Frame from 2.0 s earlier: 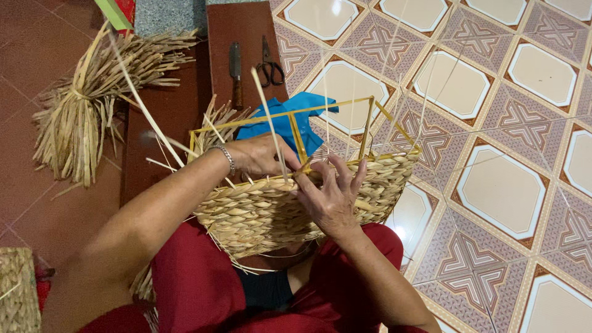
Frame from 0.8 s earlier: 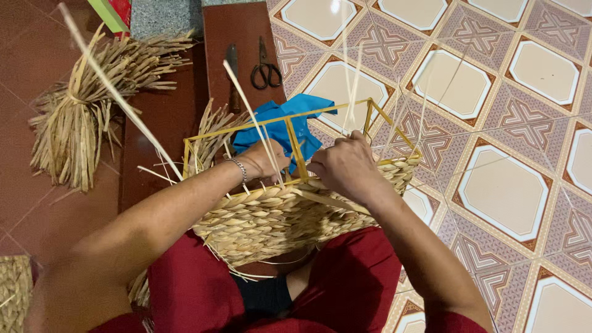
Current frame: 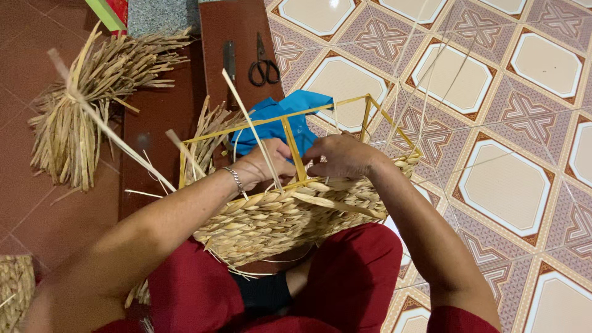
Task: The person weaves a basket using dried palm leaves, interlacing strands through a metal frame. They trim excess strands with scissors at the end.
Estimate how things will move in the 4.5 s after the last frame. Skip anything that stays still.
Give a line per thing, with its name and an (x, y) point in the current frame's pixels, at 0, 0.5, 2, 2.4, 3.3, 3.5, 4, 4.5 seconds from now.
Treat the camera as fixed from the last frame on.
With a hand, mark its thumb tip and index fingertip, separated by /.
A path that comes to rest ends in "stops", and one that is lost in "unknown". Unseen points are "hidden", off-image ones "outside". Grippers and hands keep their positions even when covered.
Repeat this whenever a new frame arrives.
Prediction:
woven basket with yellow metal frame: (296, 194) (298, 194) (296, 193) (293, 194) (294, 189) (295, 189) (312, 165) (311, 162)
left hand: (297, 172)/(291, 160) (304, 179)/(299, 172) (320, 183)/(329, 181) (322, 187)/(326, 174) (308, 168)/(320, 146) (314, 167)/(319, 150) (328, 156)/(337, 134) (341, 158)/(346, 126)
right hand: (311, 176)/(303, 168) (309, 177)/(301, 174) (354, 192)/(355, 188) (345, 175)/(360, 179) (333, 187)/(327, 171) (330, 190)/(323, 170) (329, 163)/(331, 158) (330, 158)/(331, 153)

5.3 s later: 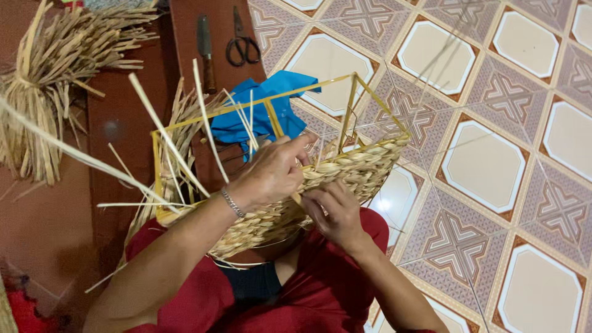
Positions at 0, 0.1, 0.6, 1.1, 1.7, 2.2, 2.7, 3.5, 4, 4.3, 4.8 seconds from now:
woven basket with yellow metal frame: (280, 180) (280, 182) (278, 184) (276, 183) (276, 181) (266, 173) (265, 172) (267, 158) (269, 149) (293, 141) (299, 133)
left hand: (296, 167)/(314, 139) (300, 168)/(313, 145) (313, 162)/(309, 158) (311, 164)/(314, 156) (311, 166)/(316, 155) (297, 147)/(297, 145) (276, 144)/(281, 136) (156, 187)/(141, 178) (151, 146)/(153, 152) (82, 166)/(95, 163) (161, 181)/(153, 175)
right hand: (306, 197)/(311, 192) (311, 190)/(317, 186) (308, 186)/(321, 168) (307, 184)/(317, 171) (319, 178)/(326, 173) (303, 175)/(312, 166) (308, 171)/(316, 161) (367, 144)/(365, 138) (367, 142)/(364, 139) (386, 143)/(381, 147) (393, 148)/(405, 130)

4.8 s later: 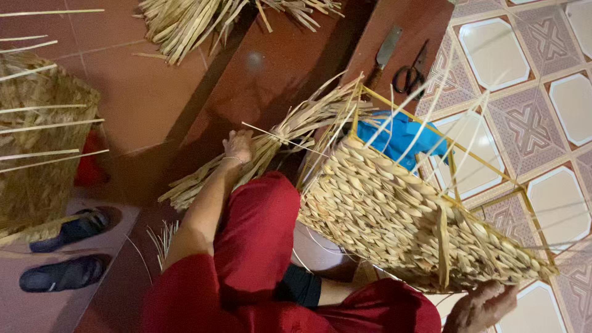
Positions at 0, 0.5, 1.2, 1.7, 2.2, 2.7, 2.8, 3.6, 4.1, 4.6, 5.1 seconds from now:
woven basket with yellow metal frame: (421, 203) (419, 200) (415, 218) (415, 218) (415, 218) (415, 218) (415, 218) (417, 223) (412, 219) (416, 220) (407, 215)
long dried palm leaf strand: hidden (213, 170) (152, 127) (301, 176) (418, 282) outside (481, 330) (461, 265) (452, 261) (457, 259) (454, 242)
left hand: (260, 139)/(256, 129) (236, 146)/(229, 144) (171, 144)/(170, 141) (334, 227)/(336, 207) (361, 282)/(374, 265) (362, 261)/(372, 257) (369, 254)/(384, 248) (391, 215)/(416, 212) (392, 212)/(409, 210) (403, 208)/(436, 202) (403, 199)/(420, 197)
right hand: (495, 283)/(512, 272) (482, 271)/(502, 273) (440, 291)/(450, 288) (326, 256)/(327, 244) (421, 313)/(424, 301) outside outside (448, 240)/(457, 240) (433, 216)/(444, 222) (435, 252)/(449, 248) (455, 249)/(470, 243)

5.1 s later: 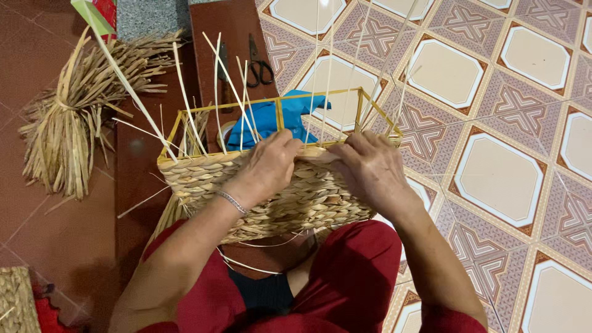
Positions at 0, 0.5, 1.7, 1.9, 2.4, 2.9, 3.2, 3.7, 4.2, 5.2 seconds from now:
long dried palm leaf strand: (338, 159) hidden (343, 191) (344, 191) (329, 185) hidden hidden hidden hidden (365, 181)
left hand: (287, 157)/(296, 146) (299, 165)/(303, 151) (291, 161)/(292, 157) (293, 164)/(291, 161) (304, 145)/(295, 145) (306, 147)/(295, 138) (307, 149)/(295, 143) (315, 154)/(323, 140) (334, 174)/(321, 155) (320, 145)/(310, 136)
right hand: (334, 164)/(336, 151) (330, 141)/(325, 130) (321, 162)/(327, 151) (315, 152)/(332, 151) (332, 167)/(339, 164) (332, 174)/(330, 160) (343, 144)/(343, 138) (343, 147)/(348, 146) (343, 154)/(350, 151) (349, 171)/(353, 168)

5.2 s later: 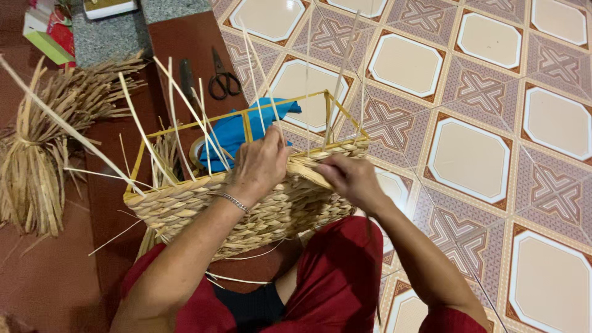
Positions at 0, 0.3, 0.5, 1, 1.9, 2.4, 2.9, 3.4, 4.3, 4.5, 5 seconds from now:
long dried palm leaf strand: (338, 178) (355, 160) (361, 167) (366, 176) (354, 180) (359, 180) (351, 184) (349, 182) (347, 176) (350, 190) (412, 182)
left hand: (288, 148)/(277, 141) (290, 150)/(282, 143) (284, 158)/(289, 152) (299, 176)/(307, 147) (304, 160)/(308, 152) (307, 164)/(309, 159) (302, 157)/(297, 151) (304, 149)/(299, 149) (309, 152)/(318, 147) (305, 163)/(317, 144) (314, 164)/(323, 146)
right hand: (321, 169)/(325, 166) (365, 162)/(372, 155) (350, 175)/(354, 171) (336, 180)/(339, 170) (313, 168)/(314, 160) (319, 158)/(333, 143) (314, 169)/(328, 170) (322, 167)/(334, 166) (346, 179)/(352, 174) (328, 183)/(334, 173) (338, 171)/(333, 158)

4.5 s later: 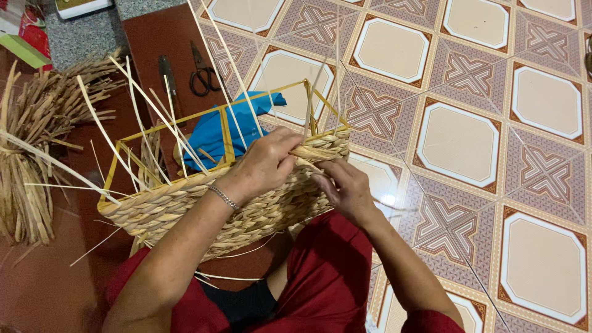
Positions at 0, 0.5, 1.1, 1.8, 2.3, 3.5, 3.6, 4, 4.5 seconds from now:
long dried palm leaf strand: (338, 181) (398, 170) (409, 140) hidden hidden hidden hidden hidden hidden
left hand: (290, 156)/(302, 136) (300, 157)/(307, 138) (307, 149)/(306, 140) (302, 140)/(291, 135) (298, 170)/(294, 163) (314, 160)/(316, 146) (318, 159)/(316, 148) (309, 159)/(309, 158) (309, 150)/(306, 150)
right hand: (316, 175)/(321, 165) (322, 163)/(316, 150) (342, 140)/(344, 137) (332, 154)/(350, 158) (327, 149)/(342, 149) (321, 167)/(318, 154) (323, 166)/(319, 154) (319, 153)/(320, 139) (316, 150)/(323, 143)

